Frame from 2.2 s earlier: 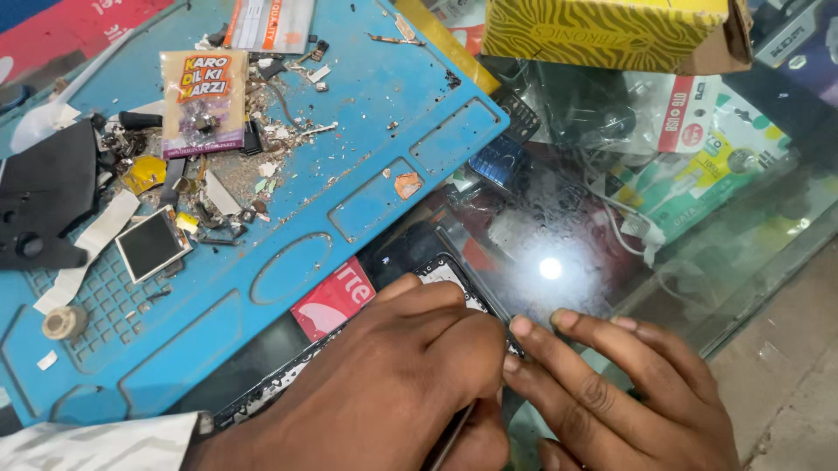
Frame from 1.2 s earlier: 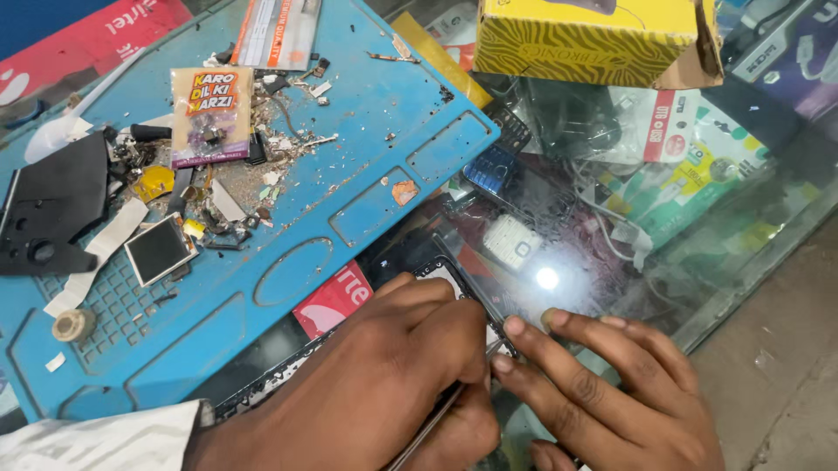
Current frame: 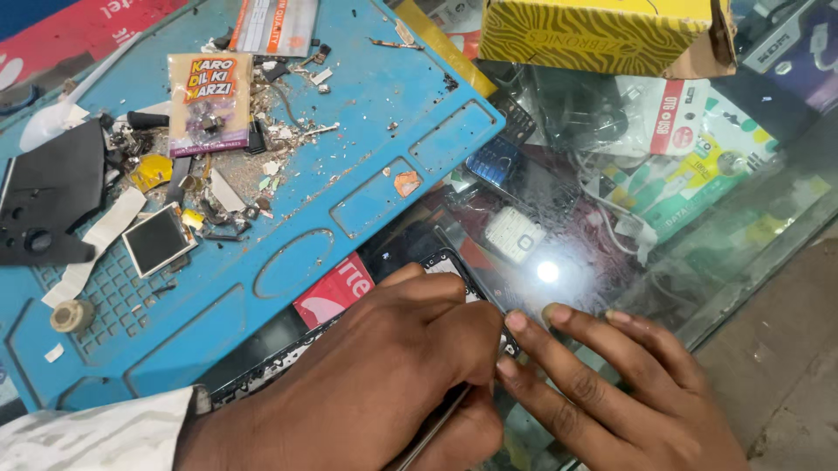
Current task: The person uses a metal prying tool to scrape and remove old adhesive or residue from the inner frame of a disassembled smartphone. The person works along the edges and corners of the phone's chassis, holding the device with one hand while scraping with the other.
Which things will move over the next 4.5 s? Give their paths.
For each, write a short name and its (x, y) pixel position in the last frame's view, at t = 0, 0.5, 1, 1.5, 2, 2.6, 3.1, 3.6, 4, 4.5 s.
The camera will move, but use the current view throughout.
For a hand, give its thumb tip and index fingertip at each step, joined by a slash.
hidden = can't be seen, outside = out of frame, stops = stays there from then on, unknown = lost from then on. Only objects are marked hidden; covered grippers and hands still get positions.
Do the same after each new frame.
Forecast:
left hand: (485, 423)/(459, 397) (491, 407)/(473, 387) (479, 414)/(469, 386) (488, 407)/(475, 385) (481, 409)/(475, 386) (482, 410)/(478, 375) (487, 410)/(473, 379) (493, 415)/(489, 379) (491, 401)/(478, 368) (493, 418)/(489, 376)
right hand: (546, 416)/(515, 360) (546, 412)/(513, 363) (546, 411)/(517, 365) (545, 409)/(518, 367) (545, 406)/(518, 366) (543, 405)/(520, 370) (546, 409)/(519, 368) (550, 416)/(525, 375) (550, 406)/(520, 360) (555, 401)/(523, 362)

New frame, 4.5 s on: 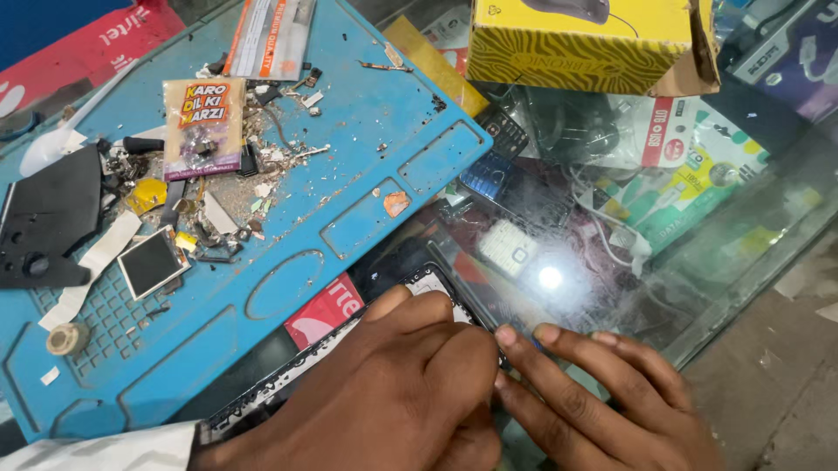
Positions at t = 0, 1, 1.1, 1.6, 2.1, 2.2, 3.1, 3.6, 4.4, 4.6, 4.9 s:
thin metal prying tool: hidden hidden outside hidden hidden hidden hidden hidden hidden hidden (423, 425)
left hand: (477, 437)/(472, 395) (473, 424)/(462, 379) (476, 424)/(463, 381) (475, 437)/(475, 382) (467, 430)/(468, 378) (471, 430)/(463, 384) (470, 432)/(469, 375) (475, 426)/(467, 392) (472, 428)/(480, 384) (478, 423)/(468, 377) (470, 416)/(460, 385)
right hand: (540, 418)/(509, 378) (534, 415)/(503, 362) (533, 420)/(504, 363) (542, 413)/(506, 370) (534, 418)/(509, 361) (534, 417)/(508, 362) (534, 417)/(506, 365) (532, 416)/(507, 365) (528, 421)/(505, 371) (530, 420)/(506, 374) (531, 424)/(503, 366)

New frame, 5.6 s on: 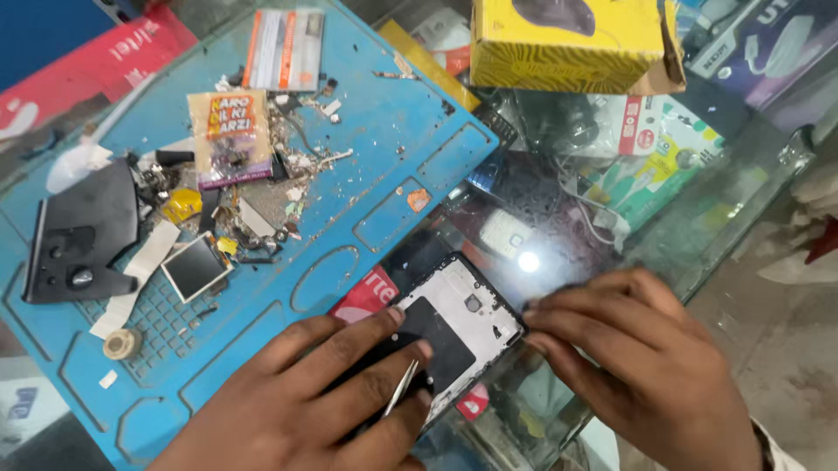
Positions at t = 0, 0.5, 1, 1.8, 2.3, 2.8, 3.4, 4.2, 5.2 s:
thin metal prying tool: (402, 387) (402, 405) (404, 413) stops
left hand: (403, 442)/(414, 399) (376, 410)/(399, 391) (391, 397)/(406, 364) (380, 405)/(390, 399) (378, 400)/(392, 394) (371, 407)/(391, 388) (368, 403)/(381, 398) (366, 406)/(387, 393) (370, 402)/(393, 390)
right hand: (537, 349)/(539, 313) (515, 334)/(528, 308) (529, 359)/(528, 316) (524, 321)/(533, 301) (532, 340)/(539, 316) (633, 332)/(621, 323) (573, 352)/(522, 297) (554, 355)/(521, 298) (551, 373)/(530, 314)

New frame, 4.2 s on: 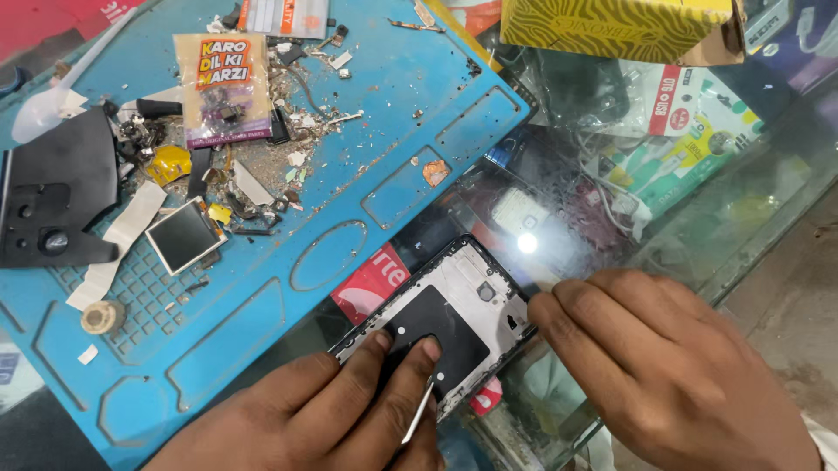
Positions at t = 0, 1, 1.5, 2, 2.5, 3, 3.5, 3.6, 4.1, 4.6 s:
thin metal prying tool: (418, 412) (416, 419) (418, 420) (416, 415) (416, 415) (418, 416) (423, 421) (425, 423) (480, 432) (481, 400)
left hand: (374, 409)/(397, 395) (378, 405)/(405, 393) (378, 399)/(404, 394) (393, 408)/(401, 404) (379, 404)/(399, 395) (375, 393)/(401, 389) (380, 404)/(411, 390) (388, 406)/(433, 375) (508, 420)/(485, 396) (510, 398)/(496, 366)
right hand: (581, 357)/(547, 294) (578, 377)/(558, 313) (590, 350)/(567, 311) (563, 328)/(586, 304) (582, 374)/(557, 315) (588, 349)/(558, 311) (555, 350)/(553, 323) (550, 361)/(553, 298) (546, 388)/(496, 243) (544, 383)/(491, 271)

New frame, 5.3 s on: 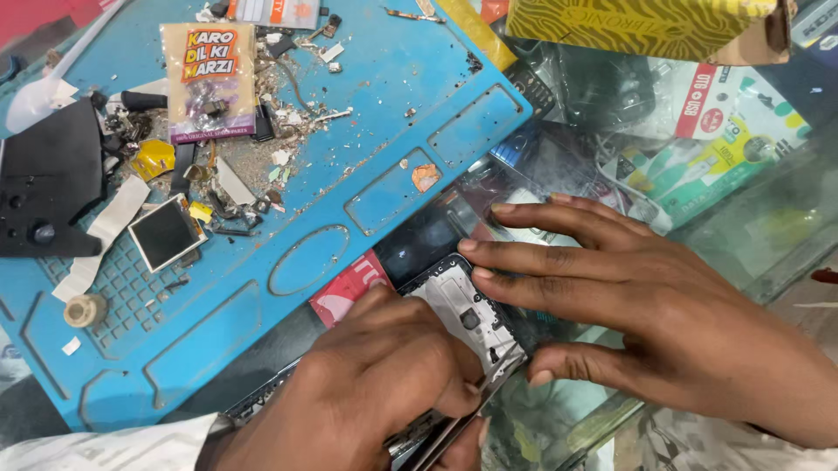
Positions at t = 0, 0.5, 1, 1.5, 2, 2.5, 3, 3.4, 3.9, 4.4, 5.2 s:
thin metal prying tool: (458, 423) (463, 419) (466, 421) (445, 456) (510, 379) (510, 384) (507, 388) (510, 361) (502, 397) (505, 398) hidden
disassembled smartphone chassis: (382, 368) (382, 368) (382, 368) (382, 368) (382, 368) (382, 368) (382, 368) (371, 372) stops
left hand: (471, 426)/(453, 411) (482, 429)/(438, 421) (488, 430)/(448, 419) (479, 453)/(451, 415) (491, 449)/(470, 450) (485, 459)/(460, 453) (461, 460)/(470, 414) (486, 463)/(469, 446) (452, 461)/(451, 426) (443, 467)/(461, 408) (471, 438)/(473, 389)
right hand: (534, 386)/(476, 292) (541, 390)/(461, 260) (541, 391)/(462, 276) (538, 385)/(467, 282) (539, 388)/(475, 294) (540, 389)/(470, 291) (541, 386)/(468, 285) (539, 386)/(469, 284) (539, 386)/(465, 281) (538, 384)/(466, 279) (534, 389)/(457, 273)

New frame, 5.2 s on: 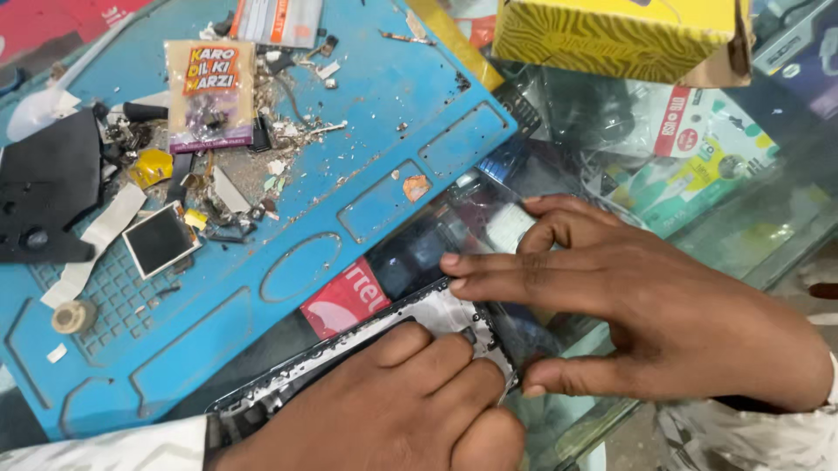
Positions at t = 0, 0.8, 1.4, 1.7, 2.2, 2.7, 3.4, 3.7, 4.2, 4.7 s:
thin metal prying tool: hidden hidden hidden outside outside (440, 468) outside outside (456, 467) hidden
disassembled smartphone chassis: (367, 382) (356, 377) (375, 387) (363, 382) (377, 391) (369, 375) (376, 366) (369, 367) stops
left hand: (468, 451)/(469, 401) (488, 457)/(468, 410) outside/(514, 422) (488, 470)/(492, 432) outside/(494, 449) (512, 461)/(484, 433) (503, 463)/(483, 427) (499, 447)/(465, 412) (501, 453)/(477, 420) (489, 464)/(482, 413)
right hand: (530, 400)/(454, 285) (631, 353)/(562, 274) (625, 402)/(622, 385) (632, 409)/(630, 395) (628, 450)/(620, 431) (486, 424)/(492, 408) (485, 431)/(502, 416) (485, 426)/(494, 405) (486, 430)/(498, 413) (492, 430)/(509, 434)

